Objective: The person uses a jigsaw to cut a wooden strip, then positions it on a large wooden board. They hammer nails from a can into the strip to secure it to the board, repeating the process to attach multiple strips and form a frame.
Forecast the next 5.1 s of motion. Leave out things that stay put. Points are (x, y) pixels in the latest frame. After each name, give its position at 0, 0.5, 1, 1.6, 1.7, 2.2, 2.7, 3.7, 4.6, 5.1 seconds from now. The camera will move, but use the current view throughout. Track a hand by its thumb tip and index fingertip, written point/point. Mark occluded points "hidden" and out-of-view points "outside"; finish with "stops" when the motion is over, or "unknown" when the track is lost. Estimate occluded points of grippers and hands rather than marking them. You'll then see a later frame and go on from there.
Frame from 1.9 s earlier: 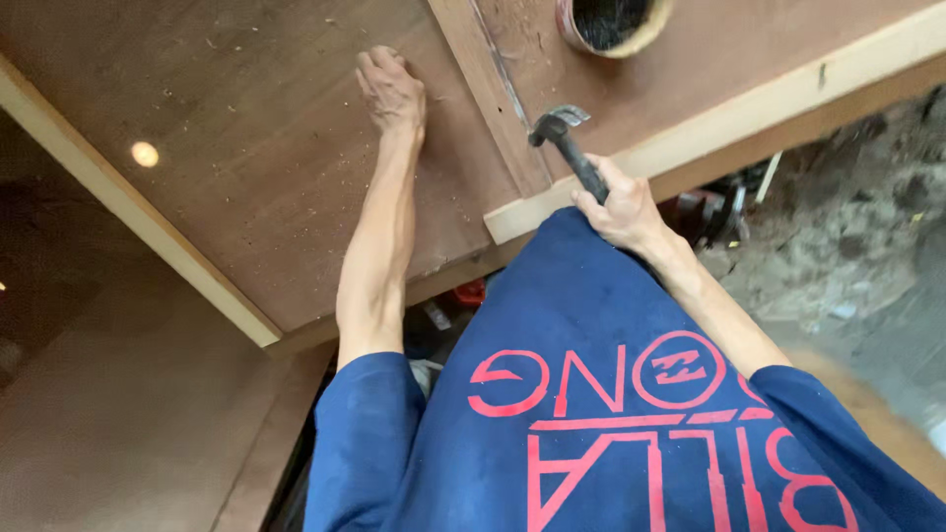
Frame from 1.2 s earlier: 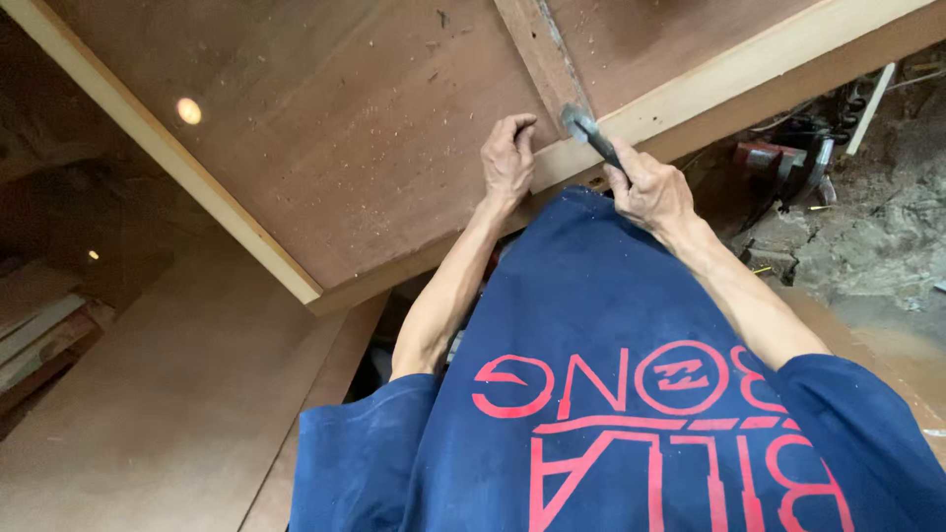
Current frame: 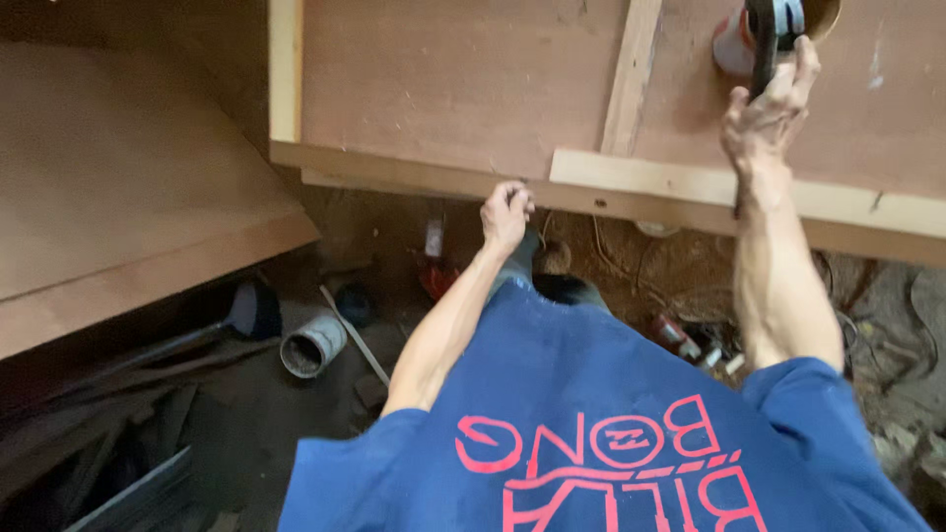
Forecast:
claw hammer: (764, 62) (741, 49) (458, 44) (424, 85) (437, 104) (428, 142) (402, 163) (348, 175) (196, 94) (197, 122)
left hand: (523, 191)/(524, 188) (452, 219)/(455, 214) (393, 219)/(387, 211) (302, 126)/(297, 125) (294, 122)/(292, 122) (279, 122)/(279, 120) (314, 68)/(322, 66) (323, 78)/(331, 76) (287, 148)/(293, 160) (281, 146)/(283, 144)
right hand: (744, 82)/(767, 76) (724, 59)/(737, 37) (480, 61)/(463, 51) (428, 73)/(428, 65) (444, 103)/(448, 97) (410, 150)/(423, 157) (388, 160)/(404, 162) (347, 162)/(343, 173) (191, 67)/(188, 69) (199, 119)/(204, 140)

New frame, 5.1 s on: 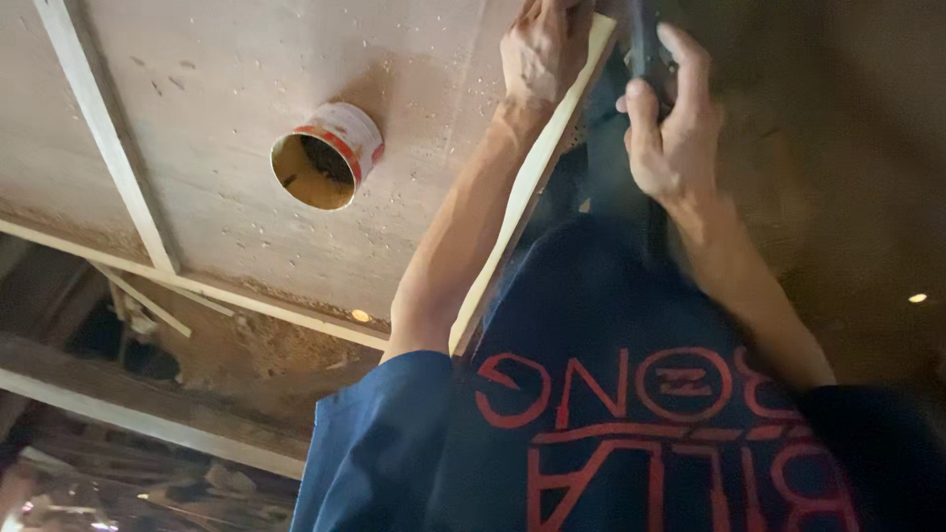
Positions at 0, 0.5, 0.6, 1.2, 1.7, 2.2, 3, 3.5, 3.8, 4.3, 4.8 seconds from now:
claw hammer: (647, 81) (653, 72) (666, 67) (650, 55) (681, 38) (628, 49) (662, 18) (670, 27) (614, 65) (640, 81) (551, 118)
left hand: outside/(571, 0) outside outside (576, 1)/outside (601, 48)/(537, 11) (605, 64)/(542, 28) (595, 77)/(545, 35) (572, 54)/(543, 18) (566, 59)/(543, 21) (560, 56)/(541, 24) (476, 124)/(456, 116)
right hand: (640, 85)/(660, 41) (645, 54)/(656, 10) (662, 40)/outside (645, 55)/(650, 7) (671, 5)/outside (631, 52)/(636, 4) (649, 55)/(660, 17) (646, 72)/(667, 26) (618, 93)/(627, 49) (616, 119)/(637, 88) (557, 153)/(555, 111)

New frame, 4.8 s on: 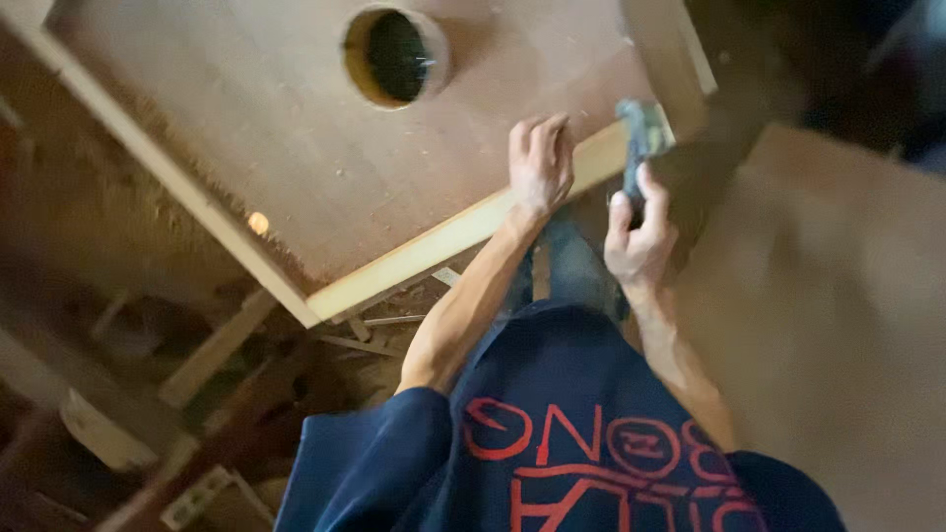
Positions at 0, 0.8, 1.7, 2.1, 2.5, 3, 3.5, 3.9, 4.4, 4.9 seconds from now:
claw hammer: (637, 170) (520, 173) (338, 286) (328, 290) (322, 297) (316, 319) (313, 302) (308, 308) (310, 333) (302, 333)
left hand: (563, 133)/(563, 115) (414, 19)/(417, 15) (304, 321)/(310, 319) (328, 302)/(329, 304) (342, 315)/(348, 312) (350, 320)/(355, 314) (331, 311)/(336, 306) (329, 307)/(331, 312) (326, 313)/(325, 320) (332, 302)/(335, 309)
right hand: (621, 196)/(644, 167) (522, 198)/(527, 160) (362, 306)/(333, 290) (347, 305)/(323, 293) (349, 316)/(328, 308) (337, 333)/(334, 331) (327, 310)/(320, 313) (317, 309)/(289, 301) (315, 334)/(292, 329) (298, 332)/(291, 332)

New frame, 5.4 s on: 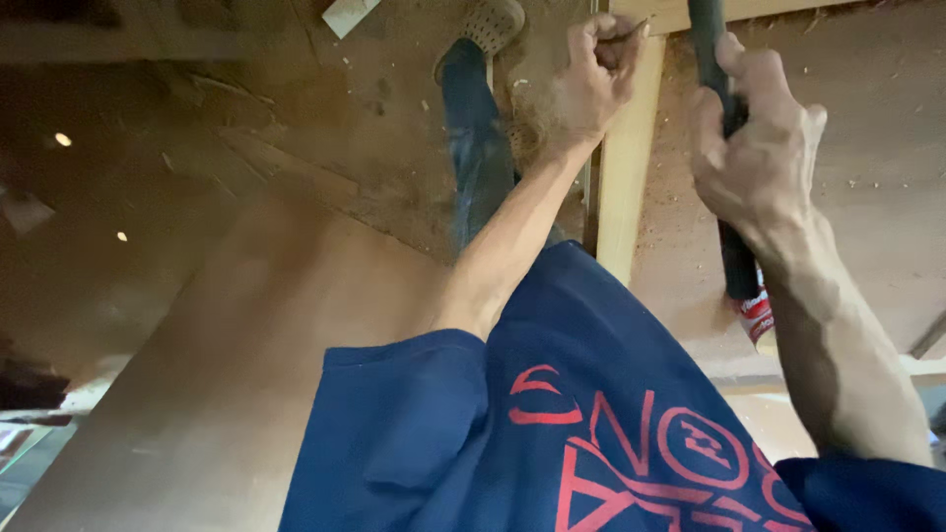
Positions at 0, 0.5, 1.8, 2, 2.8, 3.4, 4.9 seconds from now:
claw hammer: (721, 103) (736, 87) (709, 106) (758, 90) (685, 100) (716, 190) (735, 367)
left hand: (638, 34)/(605, 22) (684, 75)/(584, 27) (670, 78)/(587, 49) (667, 73)/(590, 49) (653, 88)/(591, 65) (657, 45)/(567, 15) (758, 297)/(769, 284)
right hand: (709, 90)/(723, 45) (728, 80)/(741, 42) (718, 119)/(716, 98) (748, 110)/(762, 93) (678, 151)/(695, 125) (709, 206)/(730, 185) (715, 379)/(708, 377)

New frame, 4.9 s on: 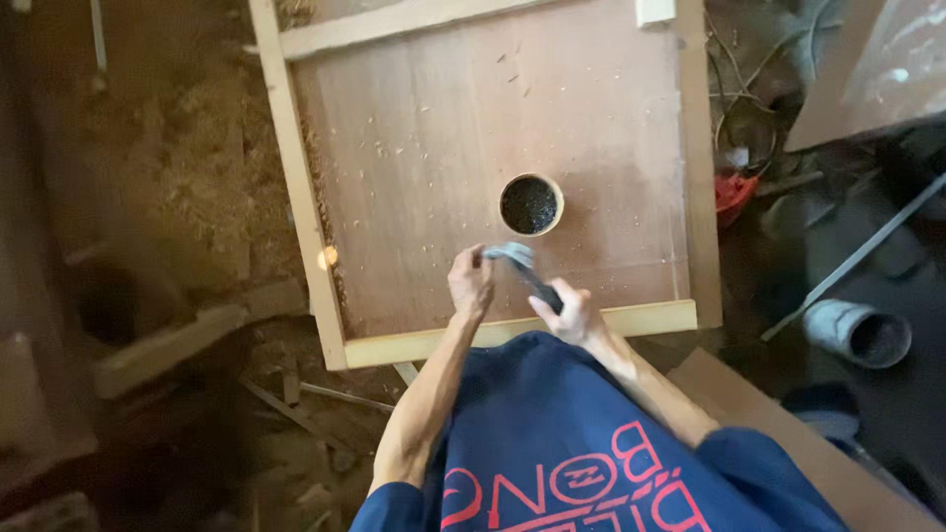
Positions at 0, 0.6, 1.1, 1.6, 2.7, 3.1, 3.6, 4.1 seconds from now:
claw hammer: (532, 279) (602, 312) (663, 307) (791, 210) (767, 8) outside outside outside
red and white can of nails: (531, 205) (531, 201) (561, 229) (638, 178) (620, 128) (636, 109) stops
left hand: (488, 255)/(481, 246) (548, 209)/(535, 193) (575, 220)/(567, 224) (647, 167)/(642, 166) (616, 125)/(601, 128) (524, 51)/(514, 45) (522, 60)/(514, 51) outside
right hand: (538, 300)/(549, 295) (592, 337)/(599, 345) (652, 323)/(656, 331) (794, 232)/(795, 232) (773, 20)/(772, 18) outside outside outside

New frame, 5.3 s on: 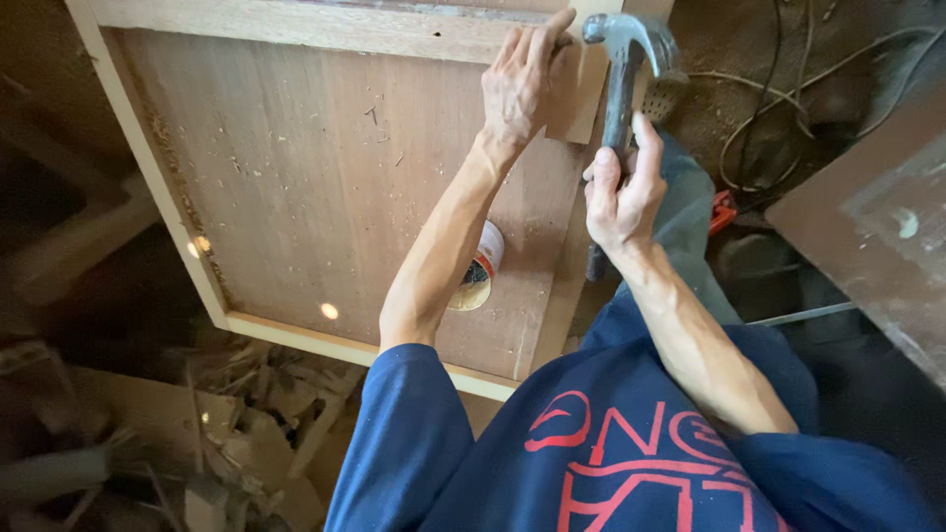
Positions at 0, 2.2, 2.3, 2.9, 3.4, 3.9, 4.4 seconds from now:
claw hammer: (616, 118) (639, 126) (564, 92) (578, 100) (621, 108) outside outside
right hand: (604, 150)/(630, 115) (582, 156)/(601, 134) (571, 147)/(587, 126) (584, 152)/(603, 116) (618, 142)/(625, 94) outside outside

